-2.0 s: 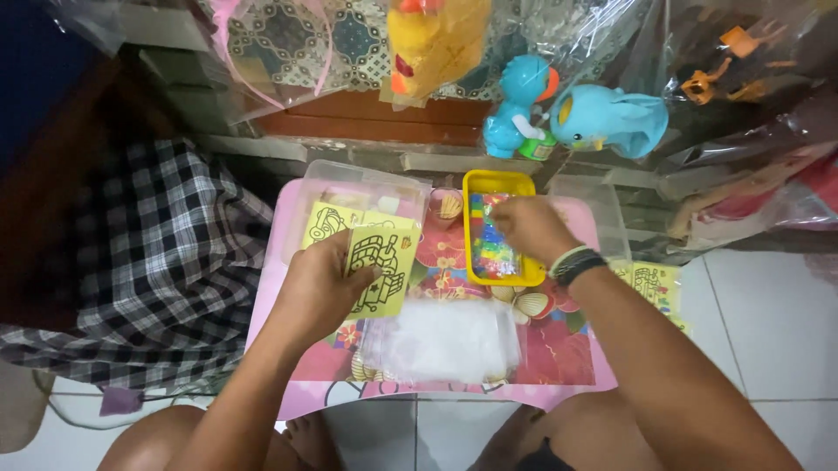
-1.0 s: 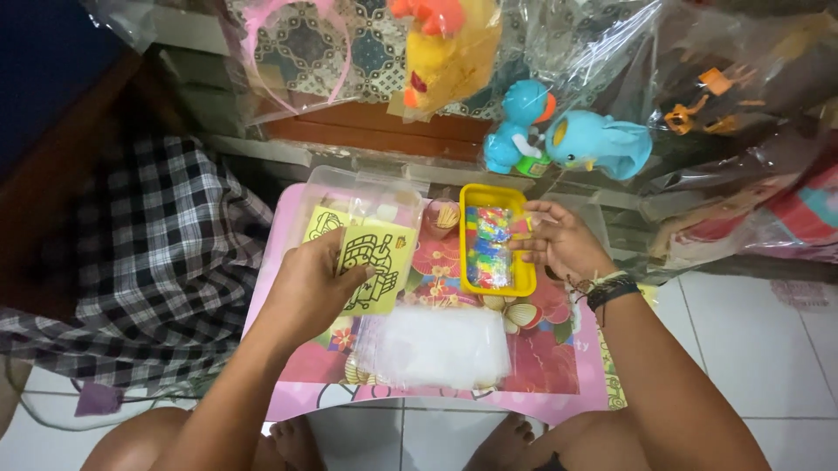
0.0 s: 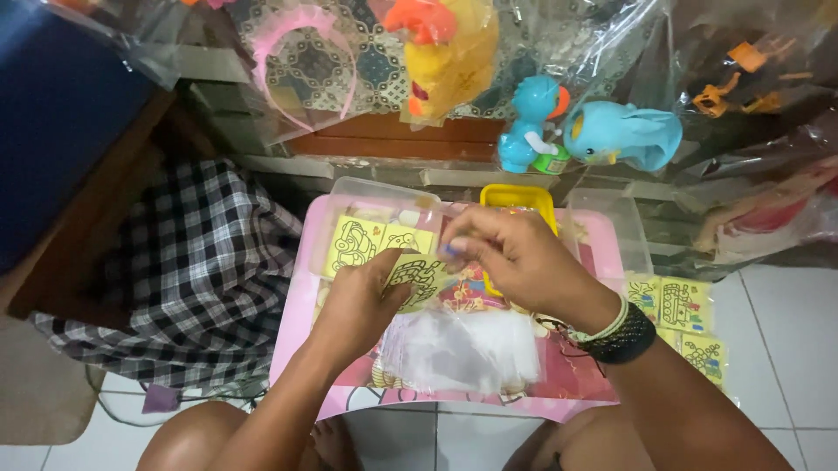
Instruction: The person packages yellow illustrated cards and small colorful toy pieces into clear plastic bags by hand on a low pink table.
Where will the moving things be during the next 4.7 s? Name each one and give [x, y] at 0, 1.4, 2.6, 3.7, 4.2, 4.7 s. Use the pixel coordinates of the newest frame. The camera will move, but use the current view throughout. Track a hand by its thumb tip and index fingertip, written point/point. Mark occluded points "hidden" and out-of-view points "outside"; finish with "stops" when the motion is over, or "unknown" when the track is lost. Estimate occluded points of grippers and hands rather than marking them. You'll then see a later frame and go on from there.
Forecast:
yellow ship card in a clear bag: [414, 279] [373, 264] [383, 257] [417, 270] [412, 269] [400, 278]
small packet of colorful pieces: [453, 251] [378, 263] [384, 251] [425, 270] [420, 267] [400, 296]
thin wooden stick: hidden hidden [471, 194] [434, 235] hidden hidden
left hand: [404, 295]/[406, 261] [369, 284]/[371, 251] [374, 270]/[373, 243] [410, 285]/[405, 274] [409, 282]/[410, 260] [374, 243]/[399, 243]
right hand: [460, 244]/[444, 244] [465, 220]/[470, 210] [479, 178]/[480, 180] [436, 229]/[440, 233] [442, 235]/[433, 196] [424, 237]/[420, 238]

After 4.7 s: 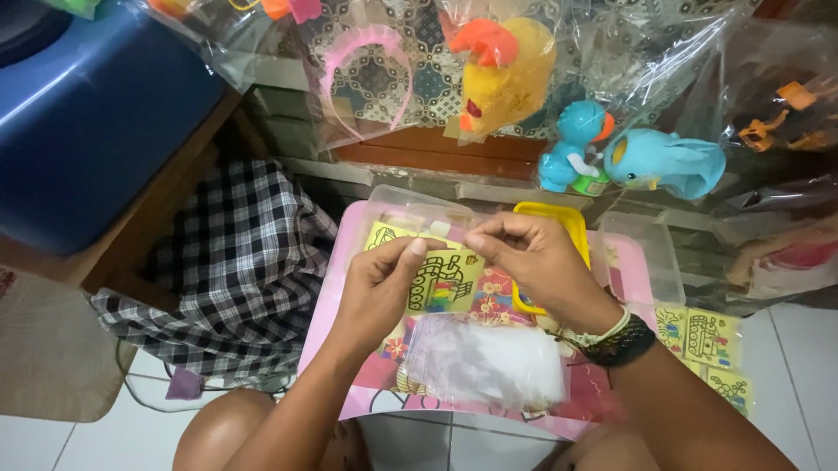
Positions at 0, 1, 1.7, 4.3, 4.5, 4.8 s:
yellow ship card in a clear bag: [443, 279] [460, 284] [449, 278] [691, 425] [700, 408] [700, 408]
small packet of colorful pieces: [441, 297] [458, 303] [448, 296] [709, 438] [714, 415] [714, 415]
left hand: [420, 243]/[443, 245] [449, 267]/[451, 220] [435, 263]/[437, 232] unknown
right hand: [469, 241]/[464, 242] [487, 228]/[479, 242] [481, 259]/[479, 234] [708, 419]/[716, 417] [727, 424]/[731, 418] [734, 375]/[735, 366]

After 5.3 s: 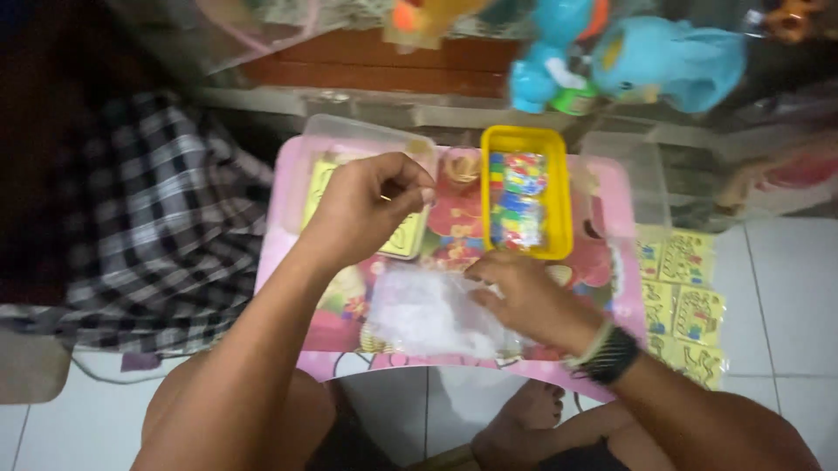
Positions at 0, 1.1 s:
empty clear plastic bag: [445, 309] [451, 268]
left hand: [419, 205]/[425, 192] [433, 276]/[429, 219]
right hand: [475, 294]/[469, 281] [467, 255]/[462, 252]

